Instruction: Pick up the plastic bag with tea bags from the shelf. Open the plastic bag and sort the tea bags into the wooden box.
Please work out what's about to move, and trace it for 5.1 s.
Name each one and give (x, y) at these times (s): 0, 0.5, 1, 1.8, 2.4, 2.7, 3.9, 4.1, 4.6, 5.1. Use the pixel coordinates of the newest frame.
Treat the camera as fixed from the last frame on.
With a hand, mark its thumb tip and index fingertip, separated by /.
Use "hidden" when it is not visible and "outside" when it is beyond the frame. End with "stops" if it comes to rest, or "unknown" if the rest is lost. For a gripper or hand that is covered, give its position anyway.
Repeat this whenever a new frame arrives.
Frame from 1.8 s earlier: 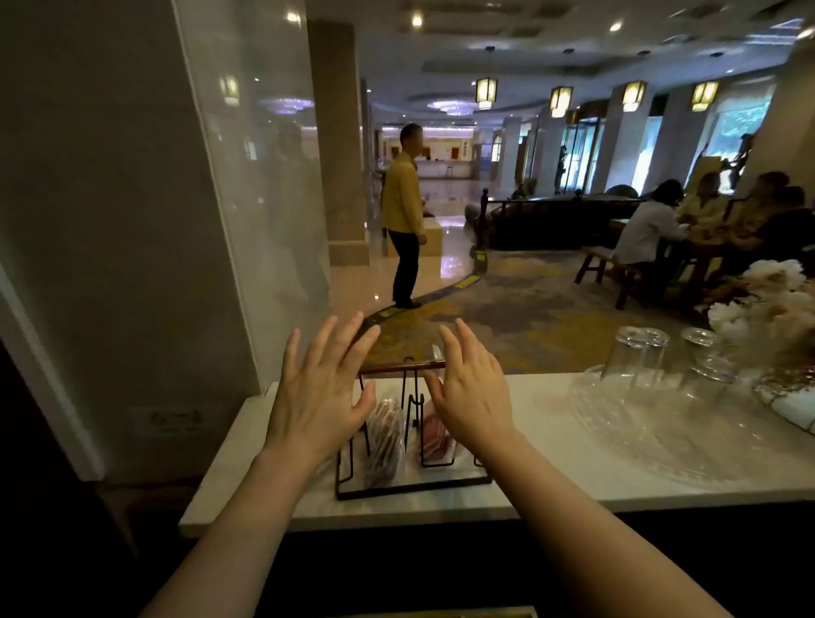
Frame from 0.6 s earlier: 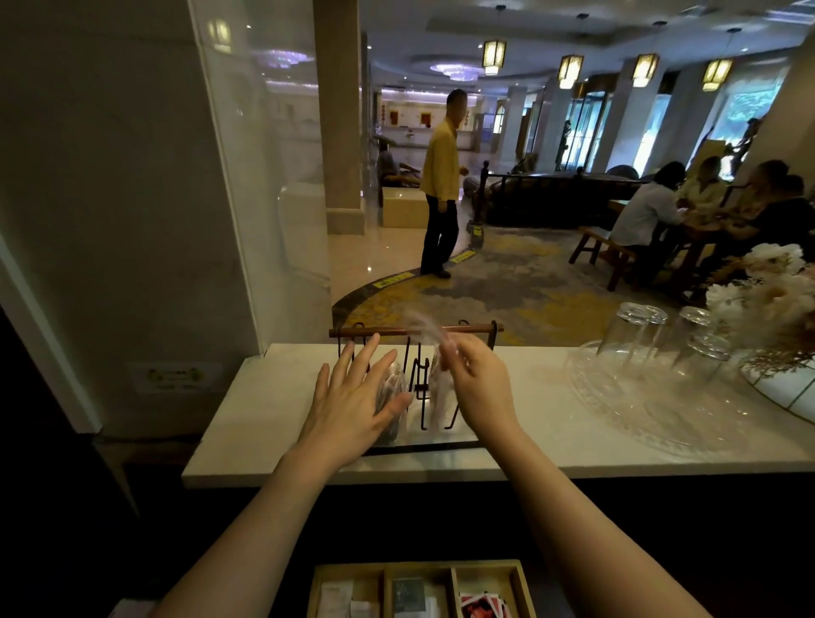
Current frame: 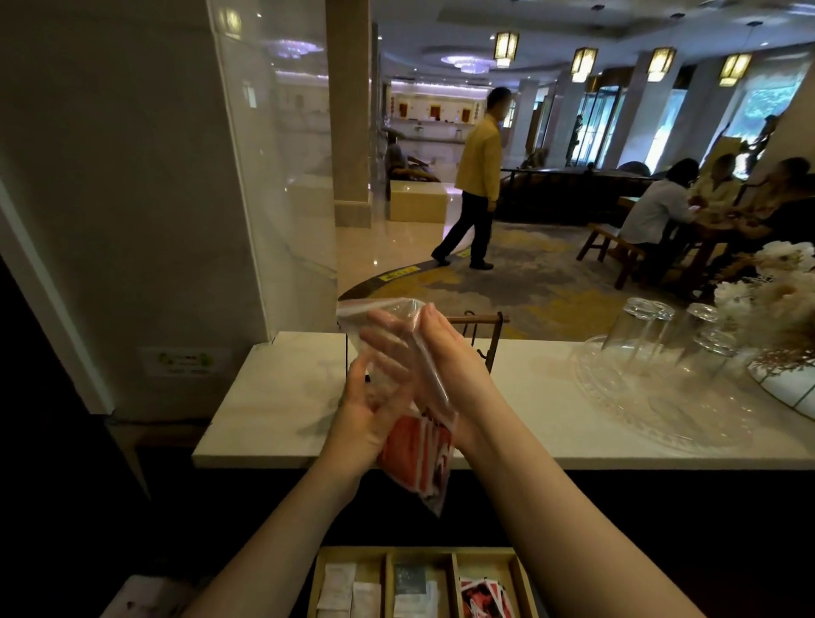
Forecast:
clear plastic bag for red tea bags: (407, 401) (333, 415) (347, 433) (369, 475) (360, 492) (355, 489) outside outside outside outside
clear plastic bag for white tea bags: (394, 382) (392, 378) (391, 381) (372, 426) (347, 438) (338, 437) outside outside outside outside
clear plastic bag for green tea bags: hidden hidden hidden (400, 388) (398, 390) (395, 385) outside outside outside outside
left hand: (424, 379)/(395, 345) (308, 391)/(322, 404) (320, 417)/(335, 431) (372, 420)/(380, 420) (348, 467)/(341, 441) (346, 464)/(333, 441) outside outside outside outside
right hand: (423, 303)/(383, 306) (381, 419)/(370, 381) (379, 394)/(378, 378) (382, 448)/(370, 433) (395, 403)/(389, 423) (407, 395)/(405, 405) outside outside outside outside

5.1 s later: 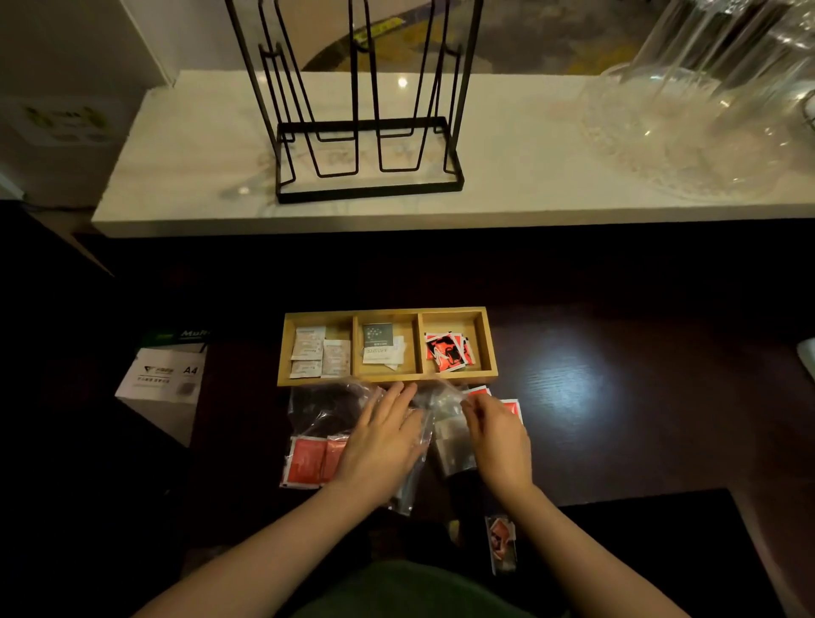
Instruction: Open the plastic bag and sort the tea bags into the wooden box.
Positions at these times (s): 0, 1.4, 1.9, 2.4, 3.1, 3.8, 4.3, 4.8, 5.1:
clear plastic bag for white tea bags: (407, 465) (382, 479) stops
clear plastic bag for green tea bags: (451, 429) (422, 357) (397, 416) (393, 431) (393, 433) (396, 430) (392, 423) (383, 417) (377, 399)
left hand: (427, 437)/(424, 398) (386, 374)/(379, 360) (374, 427)/(374, 417) (392, 402)/(389, 411) (380, 406)/(386, 423) (389, 388)/(390, 407) (355, 383)/(351, 400) (379, 368)/(377, 393) (339, 393)/(344, 407)
right hand: (467, 403)/(462, 406) (496, 361)/(483, 365) (417, 398)/(413, 399) (384, 425)/(392, 412) (386, 419)/(384, 414) (398, 403)/(392, 402) (446, 365)/(448, 372) (368, 406)/(383, 383) (362, 360)/(369, 370)

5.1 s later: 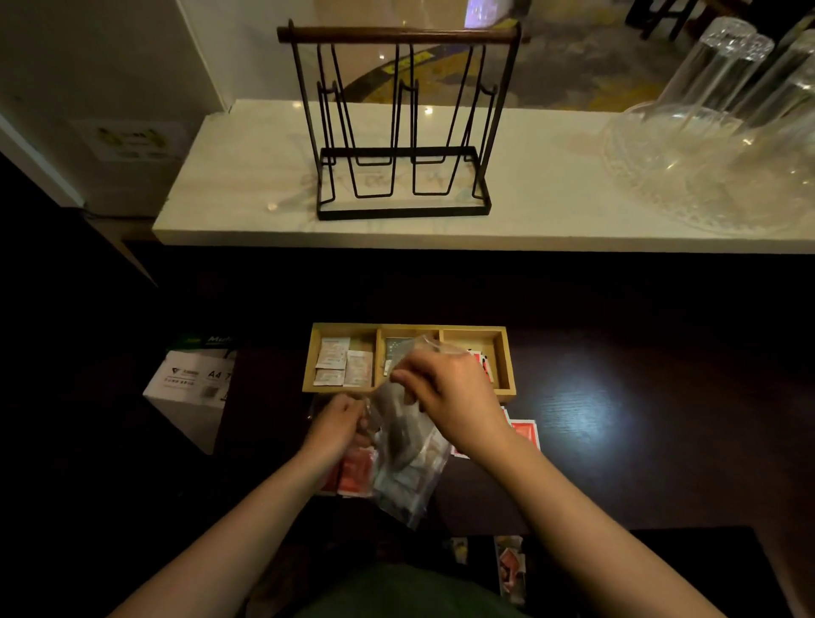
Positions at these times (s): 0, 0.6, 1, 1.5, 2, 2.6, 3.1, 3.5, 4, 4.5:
clear plastic bag for red tea bags: (348, 461) (348, 461) (348, 461) (348, 461) (348, 461) (348, 461) (348, 461) (360, 448) (346, 445) (329, 426)
clear plastic bag for green tea bags: (405, 405) (368, 352) (355, 358) (354, 339) (360, 314) (369, 310) (463, 322) (561, 347) (549, 370) (549, 370)
bunch of green tea bags: hidden hidden (320, 356) (379, 355) (409, 365) (408, 369) (411, 357) stops
left hand: (362, 400)/(367, 415) (321, 370)/(339, 371) (282, 352)/(295, 371) (285, 315)/(292, 339) (309, 284)/(307, 311) (305, 287)/(310, 305) (375, 374)/(380, 364) (370, 399)/(377, 379) (368, 408)/(365, 404) (347, 388)/(340, 407)
right hand: (392, 368)/(397, 378) (408, 310)/(406, 316) (425, 342)/(426, 346) (426, 338)/(426, 347) (428, 333)/(424, 340) (441, 322)/(436, 330) (522, 350)/(519, 356) (577, 402)/(571, 401) (569, 401)/(588, 416) (356, 410)/(355, 404)

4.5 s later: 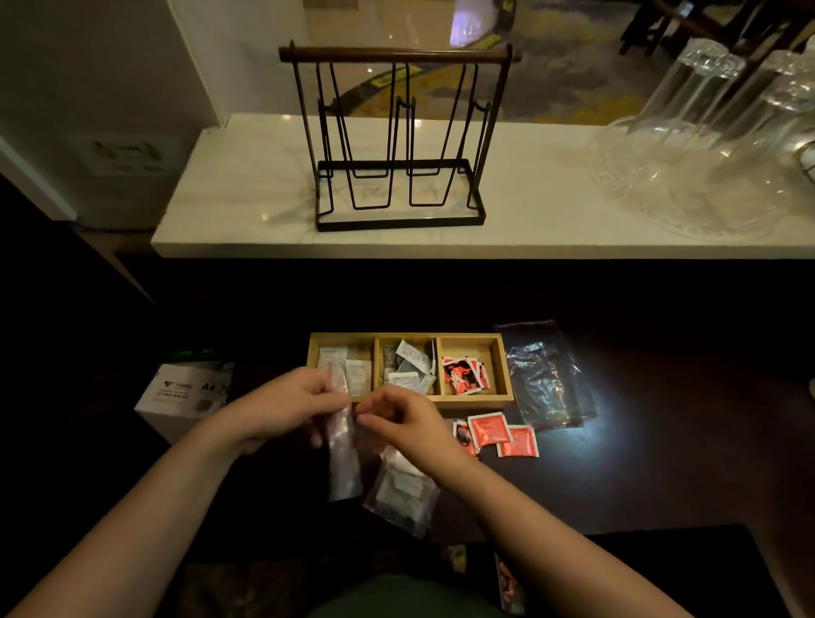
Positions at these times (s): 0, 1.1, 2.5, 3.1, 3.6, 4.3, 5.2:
clear plastic bag for red tea bags: (341, 433) (378, 429) (382, 427) (387, 424) (384, 418) (370, 424) (391, 358)
left hand: (350, 397)/(343, 415) (394, 394)/(394, 406) (379, 393)/(390, 405) (388, 397)/(399, 414) (355, 394)/(352, 417) (326, 381)/(336, 405) (332, 340)/(332, 365)
right hand: (359, 418)/(359, 413) (394, 403)/(383, 392) (388, 415)/(380, 391) (391, 393)/(385, 395) (432, 368)/(428, 372) (359, 371)/(365, 375) (468, 340)/(461, 343)

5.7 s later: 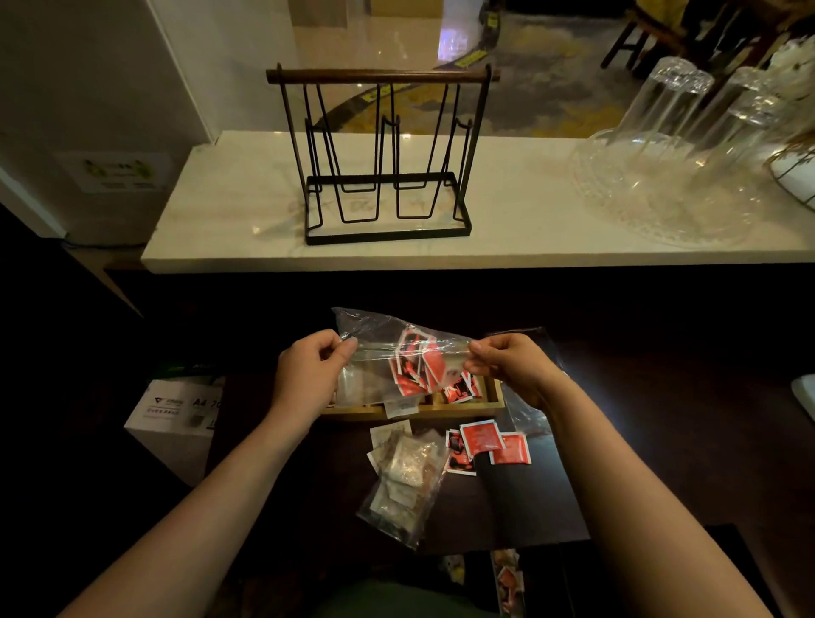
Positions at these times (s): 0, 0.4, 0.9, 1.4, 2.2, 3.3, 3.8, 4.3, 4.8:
clear plastic bag for red tea bags: (405, 359) (417, 352) (429, 353) (438, 349) (450, 356) (536, 385) stops
clear plastic bag for white tea bags: (404, 487) (404, 487) (404, 487) (404, 487) (404, 487) (404, 486) (393, 457) (366, 406) (372, 419)
bunch of red tea bags: (418, 362) (437, 361) (456, 371) (467, 371) stops
left hand: (352, 335)/(338, 365) (378, 329)/(362, 352) (391, 331)/(376, 355) (402, 330)/(385, 351) (385, 343)/(377, 347) (405, 476)/(391, 467) (391, 436)/(386, 457) (361, 391)/(346, 417) (368, 395)/(365, 409)
right hand: (473, 348)/(466, 355) (482, 350)/(475, 355) (488, 355)/(480, 363) (494, 354)/(484, 362) (498, 354)/(489, 354) (556, 412)/(573, 426) (496, 391)/(490, 394) (387, 397)/(384, 407) (361, 416)/(367, 423)

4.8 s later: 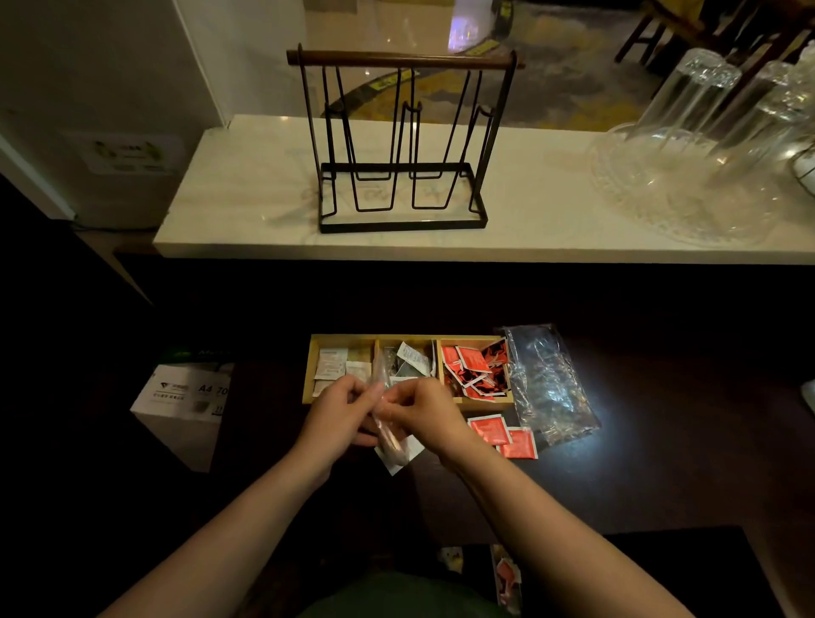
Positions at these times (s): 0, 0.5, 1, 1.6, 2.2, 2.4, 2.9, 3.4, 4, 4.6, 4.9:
clear plastic bag for white tea bags: (386, 410) (389, 409) (394, 421) (399, 419) (397, 408) (380, 411) (347, 382) (313, 369) (283, 362) (296, 356) (291, 338)
left hand: (380, 386)/(376, 400) (375, 393)/(383, 405) (396, 393)/(392, 403) (387, 391)/(385, 400) (365, 388)/(363, 385) (368, 388)/(368, 382) (326, 382)/(349, 392) (254, 375)/(274, 379) (203, 329)/(216, 360) (226, 297)/(232, 329) (231, 281)/(244, 310)
right hand: (373, 407)/(378, 413) (374, 398)/(381, 400) (387, 400)/(374, 382) (399, 393)/(396, 399) (415, 358)/(421, 356) (357, 421)/(366, 359) (331, 336)/(344, 335) (358, 309)/(358, 304) (359, 341)/(357, 340) (361, 340)/(360, 339) (367, 331)/(366, 328)

